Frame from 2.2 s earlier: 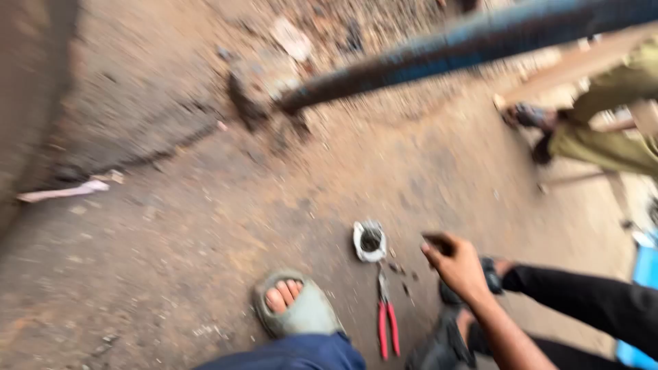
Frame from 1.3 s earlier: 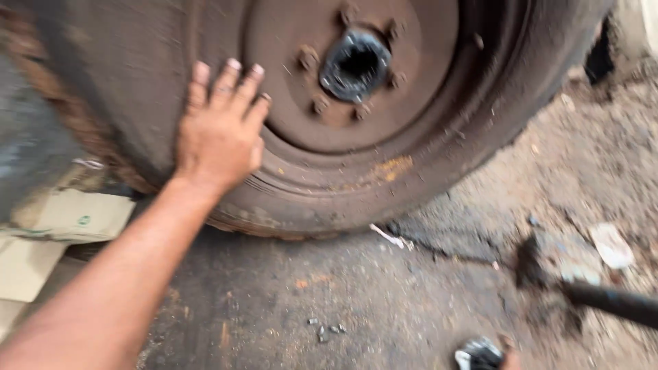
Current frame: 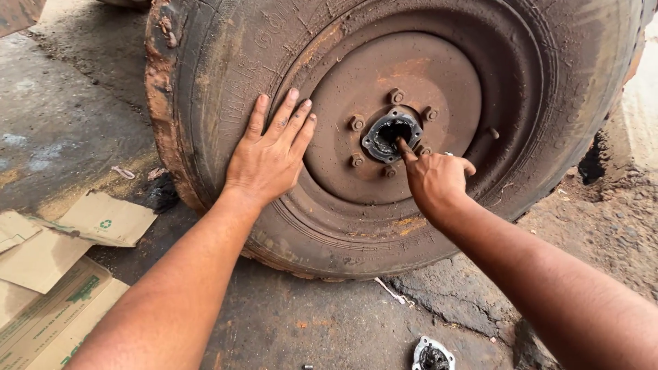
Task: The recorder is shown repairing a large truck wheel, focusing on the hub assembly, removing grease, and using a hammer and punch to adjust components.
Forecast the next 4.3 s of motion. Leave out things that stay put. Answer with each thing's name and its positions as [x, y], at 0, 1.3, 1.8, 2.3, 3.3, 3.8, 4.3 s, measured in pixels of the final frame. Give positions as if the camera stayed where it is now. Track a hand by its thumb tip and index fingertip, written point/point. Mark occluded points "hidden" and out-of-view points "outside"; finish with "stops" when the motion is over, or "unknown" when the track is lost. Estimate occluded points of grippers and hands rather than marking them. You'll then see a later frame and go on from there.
left hand: [301, 149]/[310, 114] [300, 152]/[310, 113] [301, 151]/[311, 114] [299, 153]/[309, 114] [300, 152]/[310, 116] [302, 151]/[315, 119] [283, 141]/[298, 110]
right hand: [433, 177]/[406, 135] [361, 201]/[388, 145] [349, 179]/[380, 145] [366, 137]/[377, 132] [368, 123]/[398, 140] [389, 241]/[401, 211] [458, 342]/[464, 323]

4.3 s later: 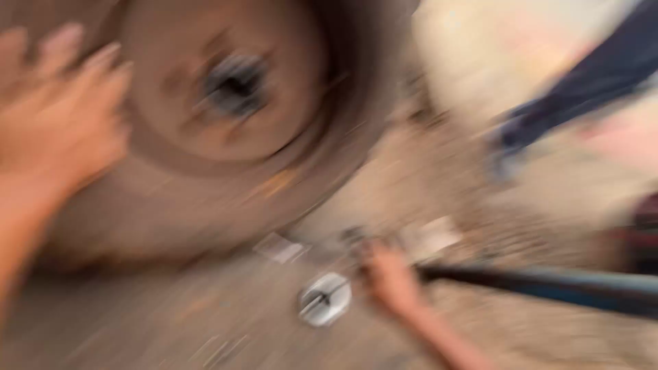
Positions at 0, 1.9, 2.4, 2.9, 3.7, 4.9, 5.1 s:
left hand: [99, 113]/[105, 66] outside outside outside outside outside outside

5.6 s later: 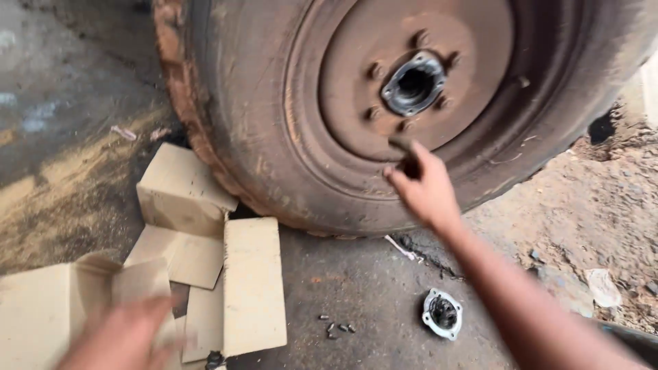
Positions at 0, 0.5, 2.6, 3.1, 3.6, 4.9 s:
left hand: [179, 327]/[174, 294] [280, 18]/outside unknown
right hand: [388, 172]/[392, 140] [412, 122]/[404, 96] [408, 128]/[410, 92] [380, 124]/[393, 95] [389, 109]/[386, 88] [393, 81]/[395, 82]

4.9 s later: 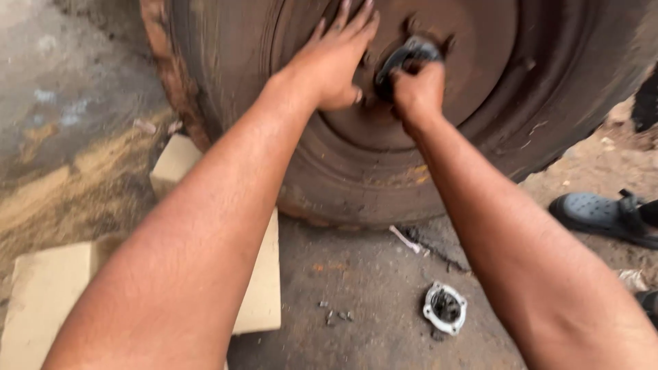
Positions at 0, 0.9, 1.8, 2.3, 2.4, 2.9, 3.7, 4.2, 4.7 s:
left hand: [350, 97]/[374, 14] [347, 96]/[368, 12] [347, 104]/[373, 20] [335, 106]/[378, 24] [336, 107]/[377, 24] [342, 108]/[372, 20] [345, 110]/[374, 22] stops
right hand: [391, 69]/[395, 69] [475, 83]/[482, 93] [433, 208]/[414, 199] [438, 160]/[442, 144] [431, 110]/[435, 106] [425, 65]/[422, 76] [405, 79]/[403, 81] [419, 71]/[414, 71] [419, 76]/[415, 81]

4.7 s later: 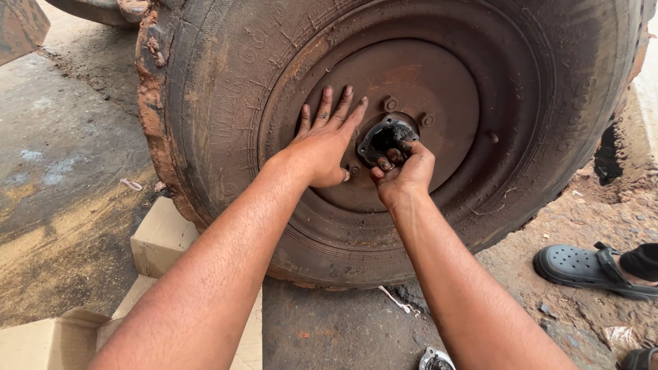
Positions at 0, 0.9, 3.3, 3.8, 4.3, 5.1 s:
dark blue rag: hidden hidden outside outside outside [384, 280]
left hand: [343, 176]/[364, 99] [343, 175]/[365, 99] outside outside outside [361, 248]/[387, 270]
right hand: [407, 143]/[403, 147] [388, 147]/[386, 135] unknown

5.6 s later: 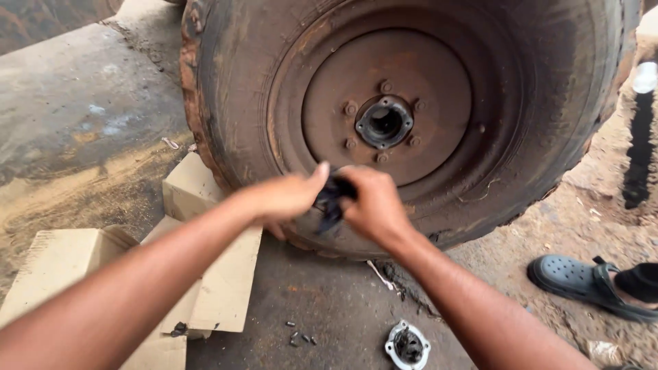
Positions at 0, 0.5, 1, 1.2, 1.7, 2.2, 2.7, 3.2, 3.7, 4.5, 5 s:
dark blue rag: [332, 200] [380, 115] [378, 118] [368, 121] [389, 127] [373, 119] [373, 125] [392, 169] [385, 132] [397, 137] [370, 129]
left hand: [326, 163]/[313, 192] [304, 49]/[290, 28] [336, 99]/[359, 69] [336, 96]/[354, 67] [336, 97]/[354, 69] [338, 101]/[352, 66] [330, 112]/[354, 57] [326, 111]/[362, 65] [332, 117]/[361, 71] [328, 117]/[362, 71] [341, 121]/[362, 75]
right hand: [342, 196]/[336, 175] [390, 116]/[405, 117] [379, 132]/[388, 113] [377, 135]/[369, 119] [395, 135]/[394, 129] [389, 139]/[395, 131] [378, 124]/[383, 111] [393, 167]/[411, 156] [371, 158]/[384, 126] [400, 128]/[412, 123] [372, 128]/[380, 114]

